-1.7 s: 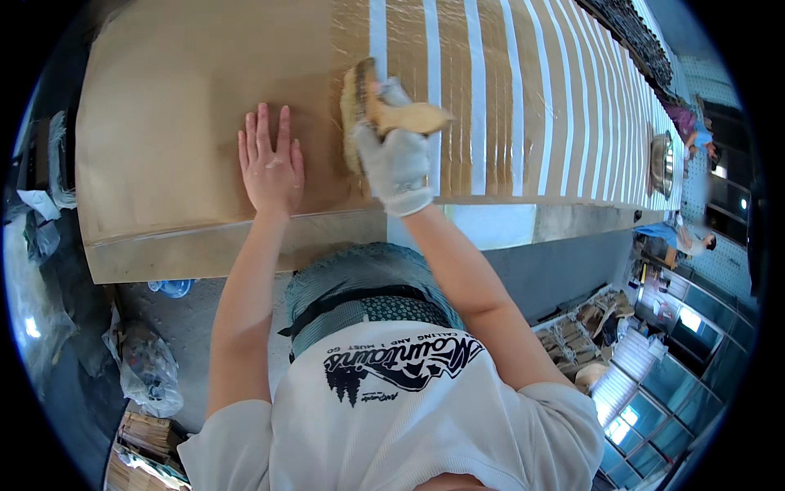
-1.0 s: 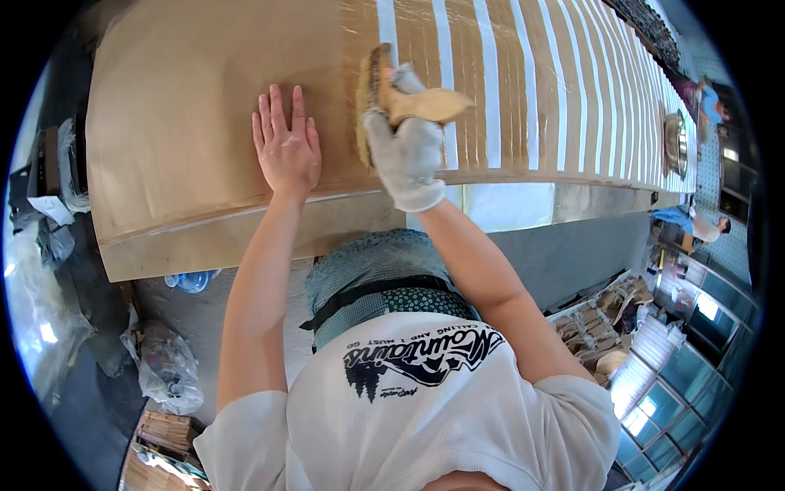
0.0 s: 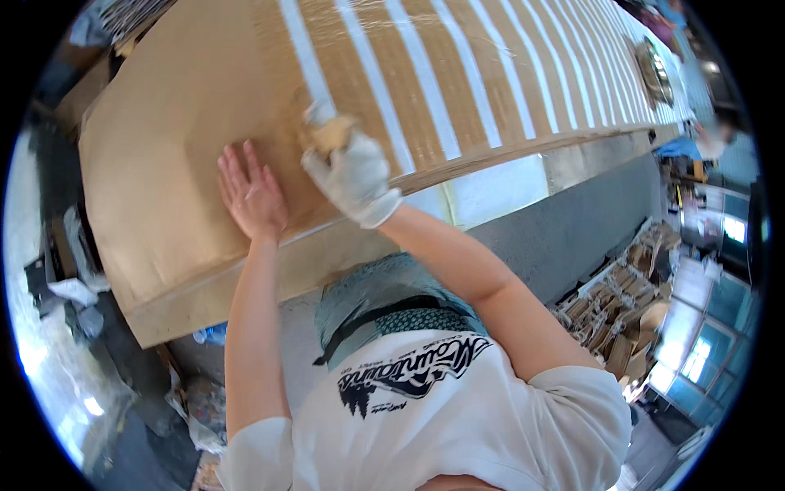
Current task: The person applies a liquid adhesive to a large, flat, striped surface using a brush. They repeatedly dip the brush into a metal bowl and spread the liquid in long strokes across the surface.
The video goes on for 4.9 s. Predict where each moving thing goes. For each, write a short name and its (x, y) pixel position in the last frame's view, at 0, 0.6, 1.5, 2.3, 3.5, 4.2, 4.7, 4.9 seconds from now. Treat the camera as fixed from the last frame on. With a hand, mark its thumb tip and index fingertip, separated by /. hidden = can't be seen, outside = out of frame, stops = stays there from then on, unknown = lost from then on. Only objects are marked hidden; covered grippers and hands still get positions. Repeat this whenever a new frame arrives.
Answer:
wide wooden-handled brush: (326, 133) (526, 82) (654, 212) (673, 209) (647, 78) (638, 39) (575, 35) (556, 31)
left hand: (264, 167)/(248, 140) (259, 173)/(244, 147) (589, 213)/(585, 211) (648, 173)/(636, 174) (586, 267)/(583, 274) (595, 268)/(593, 269) (581, 282)/(573, 283) (566, 274)/(556, 272)
right hand: (322, 151)/(333, 112) (518, 89)/(531, 79) (656, 223)/(655, 215) (679, 215)/(675, 210) (654, 71)/(650, 69) (645, 36)/(644, 42) (584, 18)/(579, 25) (570, 18)/(552, 10)

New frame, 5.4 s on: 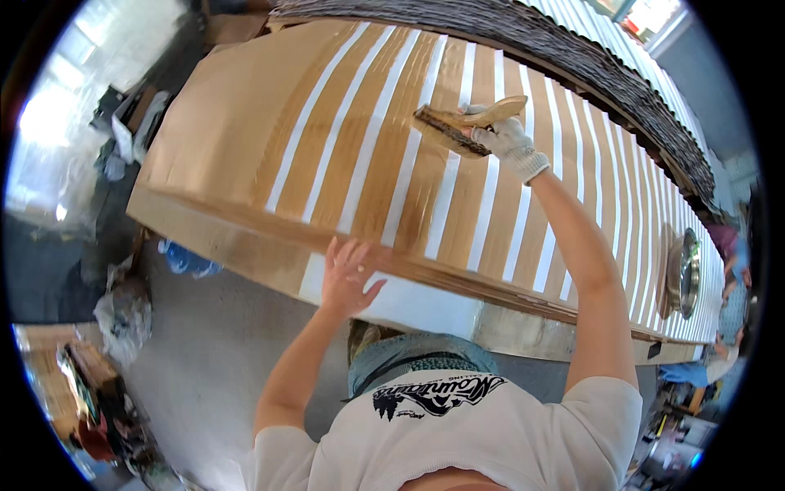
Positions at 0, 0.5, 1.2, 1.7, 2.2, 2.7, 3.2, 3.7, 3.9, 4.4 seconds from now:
wide wooden-handled brush: (459, 125) (453, 79) (454, 51) (445, 206) (409, 243) (433, 247) (459, 199) (483, 70) (486, 53) (474, 124)
left hand: (382, 281)/(388, 254) (368, 280)/(386, 265) (362, 287)/(381, 276) (361, 284)/(388, 259) (344, 262)/(349, 237) (344, 266)/(350, 237) (380, 285)/(407, 260) (374, 300)/(396, 282) (377, 300)/(392, 289) (372, 292)/(402, 268)
right hand: (464, 132)/(461, 112) (461, 86)/(474, 79) (453, 61)/(458, 55) (447, 204)/(436, 193) (422, 245)/(417, 229) (444, 242)/(440, 233) (467, 211)/(472, 197) (491, 76)/(498, 65) (494, 59)/(501, 53) (480, 125)/(482, 115)

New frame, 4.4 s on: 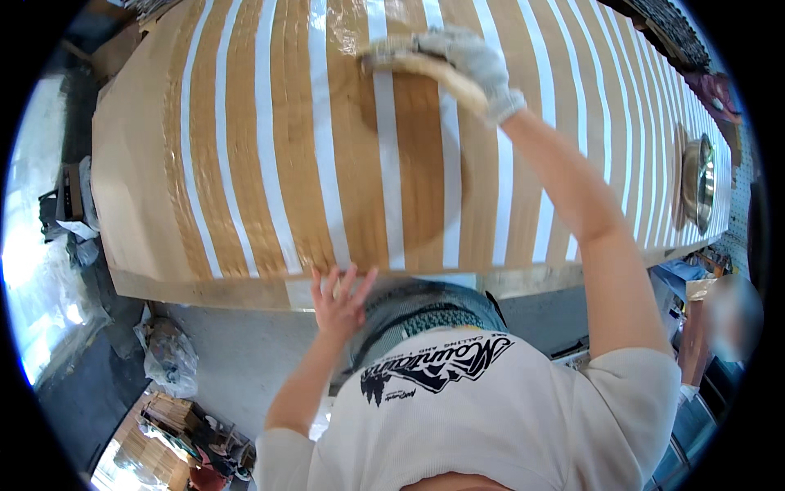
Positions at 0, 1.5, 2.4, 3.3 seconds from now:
wide wooden-handled brush: (411, 61) (449, 139) outside outside
left hand: (355, 300)/(375, 273) (347, 295)/(365, 270) (339, 294)/(362, 281) (360, 294)/(375, 279)
right hand: (421, 60)/(419, 43) (461, 160)/(477, 139) outside outside

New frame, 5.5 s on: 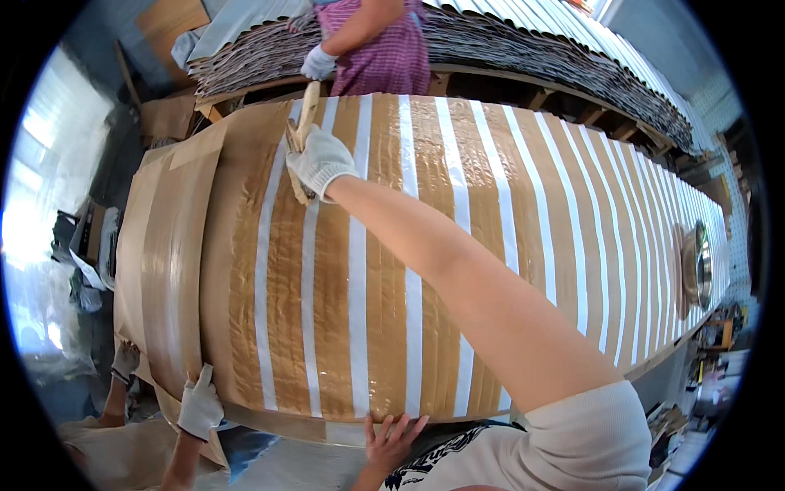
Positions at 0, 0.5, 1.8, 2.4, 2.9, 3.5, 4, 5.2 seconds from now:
wide wooden-handled brush: (299, 141) (560, 186) (567, 243) (486, 271) (537, 292) (578, 333) (526, 356) (584, 336)
left hand: (409, 430)/(424, 418) (398, 423)/(417, 411) (406, 422)/(427, 408) (399, 421)/(421, 408) (403, 421)/(425, 406) (398, 423)/(420, 406) (345, 420)/(323, 403) (375, 403)/(331, 407)
right hand: (300, 142)/(312, 134) (563, 174)/(567, 176) (563, 228)/(561, 229) (480, 280)/(490, 260) (522, 299)/(529, 288) (567, 335)/(585, 313) (510, 363)/(530, 334) (572, 342)/(590, 320)

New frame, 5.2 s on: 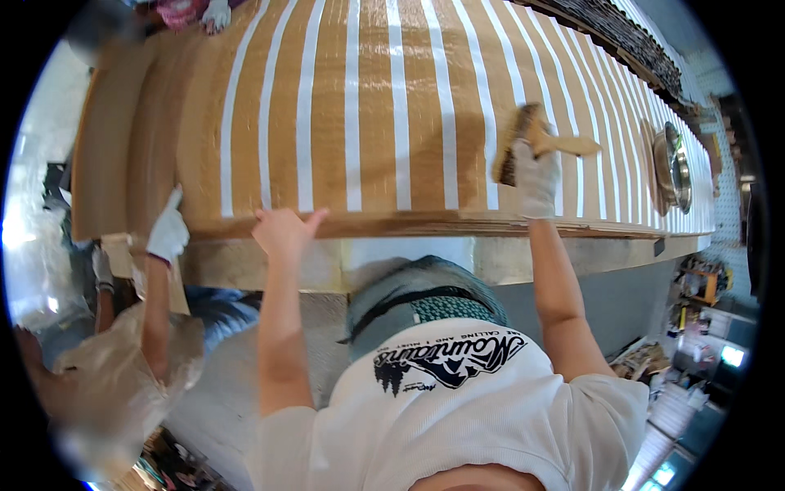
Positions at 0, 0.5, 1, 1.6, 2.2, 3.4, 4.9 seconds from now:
wide wooden-handled brush: (530, 141) (411, 56) (327, 39) outside (529, 88) (430, 187) (522, 252)
left hand: (326, 212)/(287, 226) (324, 223)/(284, 237) (317, 232)/(282, 242) (319, 243)/(258, 237) (305, 250)/(265, 216) (354, 236)/(346, 208) (334, 251)/(334, 227)
right hand: (516, 143)/(535, 129) (406, 61)/(410, 52) (336, 42)/(335, 34) outside (520, 80)/(522, 83) (457, 192)/(455, 182) (521, 257)/(526, 249)

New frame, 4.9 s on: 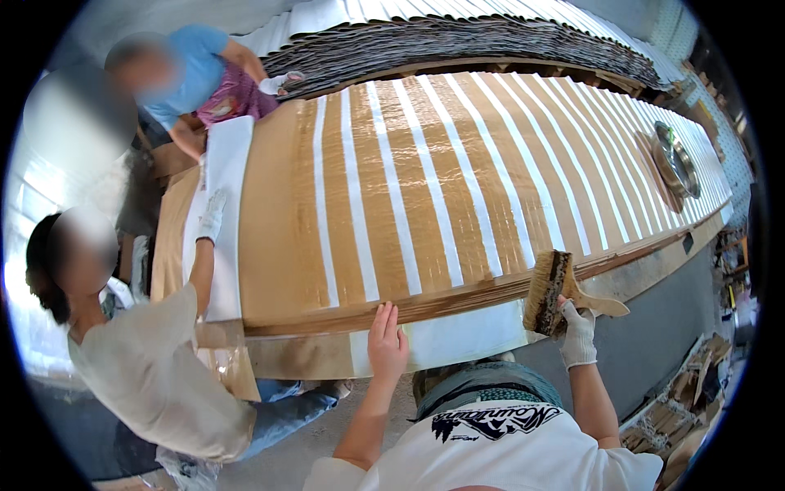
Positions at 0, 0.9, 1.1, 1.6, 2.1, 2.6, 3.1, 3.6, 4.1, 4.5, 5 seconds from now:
wide wooden-handled brush: (561, 293) (647, 387) (662, 376) (700, 314) (702, 181) (680, 162) (673, 161) (668, 147) (630, 140) (604, 154) (576, 178)
left hand: (398, 331)/(395, 310) (603, 360)/(591, 367) (623, 349)/(612, 350) (670, 288)/(663, 287) (646, 262)/(648, 271) (665, 303)/(670, 312) (669, 316)/(671, 326) (654, 398)/(659, 391) (627, 403)/(626, 409) (591, 398)/(590, 399) (547, 306)/(541, 283)
right hand: (561, 297)/(564, 290) (653, 392)/(648, 386) (669, 383)/(660, 379) (707, 317)/(700, 313) (705, 183)/(702, 185) (683, 169)/(679, 166) (676, 157)/(671, 152) (671, 142)/(669, 150) (636, 134)/(634, 142) (608, 144)/(607, 154) (581, 176)/(575, 175)

